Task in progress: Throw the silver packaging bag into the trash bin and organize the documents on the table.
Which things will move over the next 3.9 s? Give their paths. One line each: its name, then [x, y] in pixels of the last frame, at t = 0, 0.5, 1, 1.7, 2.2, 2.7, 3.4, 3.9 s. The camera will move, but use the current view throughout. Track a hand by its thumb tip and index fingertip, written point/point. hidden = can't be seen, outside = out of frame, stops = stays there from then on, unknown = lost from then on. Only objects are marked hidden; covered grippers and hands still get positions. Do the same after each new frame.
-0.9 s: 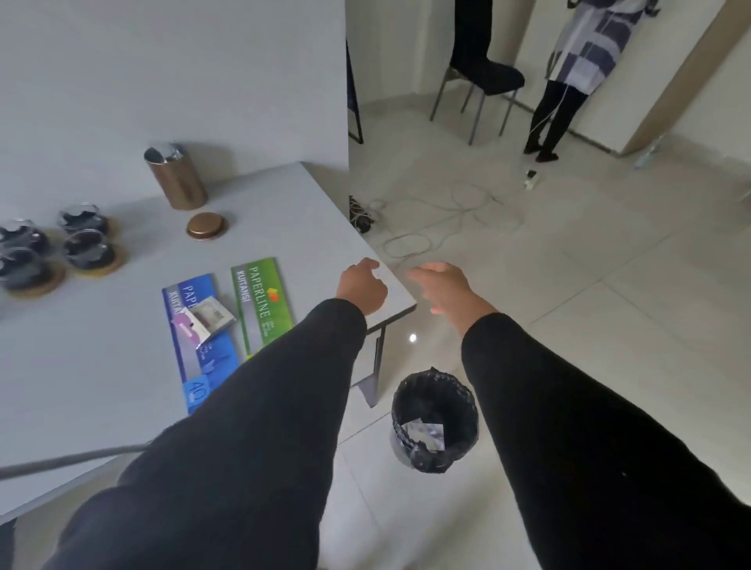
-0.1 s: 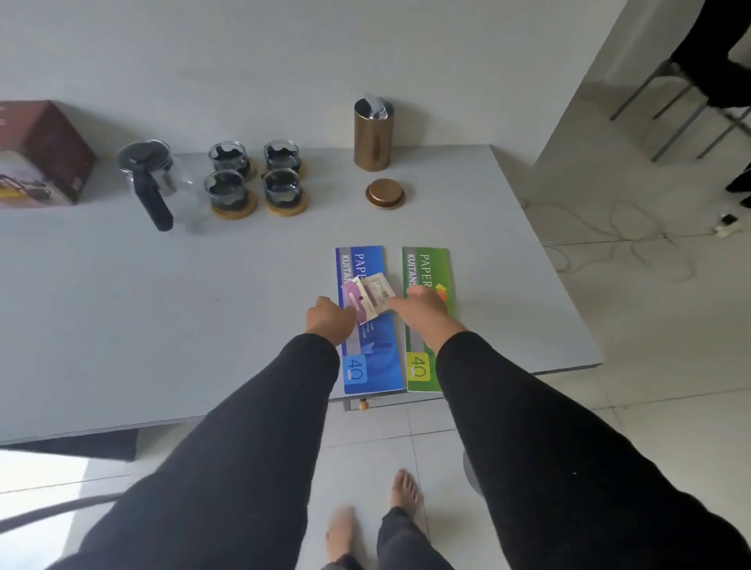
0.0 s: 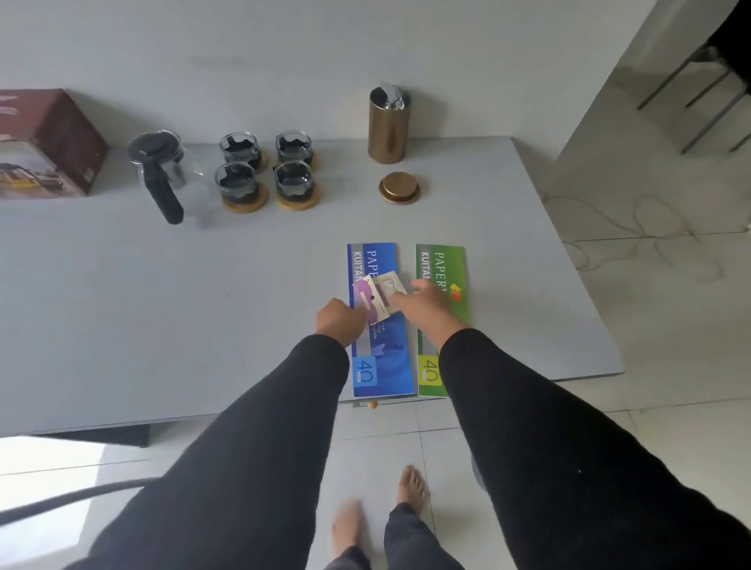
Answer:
blue receipt book: [381, 323] [376, 329] [370, 332] [451, 316] [447, 317] [467, 240] [455, 186] [453, 183]
green receipt book: [446, 288] [446, 288] [446, 288] [451, 394] [455, 396] [469, 312] [466, 235] [462, 231]
small pink and cream paper packets: [379, 296] [371, 299] [375, 297] [445, 285] [439, 291] [457, 218] [445, 172] [443, 172]
left hand: [362, 303]/[351, 312] [361, 298]/[346, 308] [360, 295]/[345, 299] [436, 283]/[424, 287] [442, 287]/[420, 291] [460, 208]/[438, 214] [447, 164]/[433, 173] [443, 154]/[421, 155]
right hand: [394, 294]/[410, 284] [385, 297]/[393, 304] [386, 300]/[384, 300] [452, 276]/[458, 286] [455, 284]/[456, 288] [471, 199]/[481, 207] [457, 152]/[465, 156] [459, 142]/[466, 150]

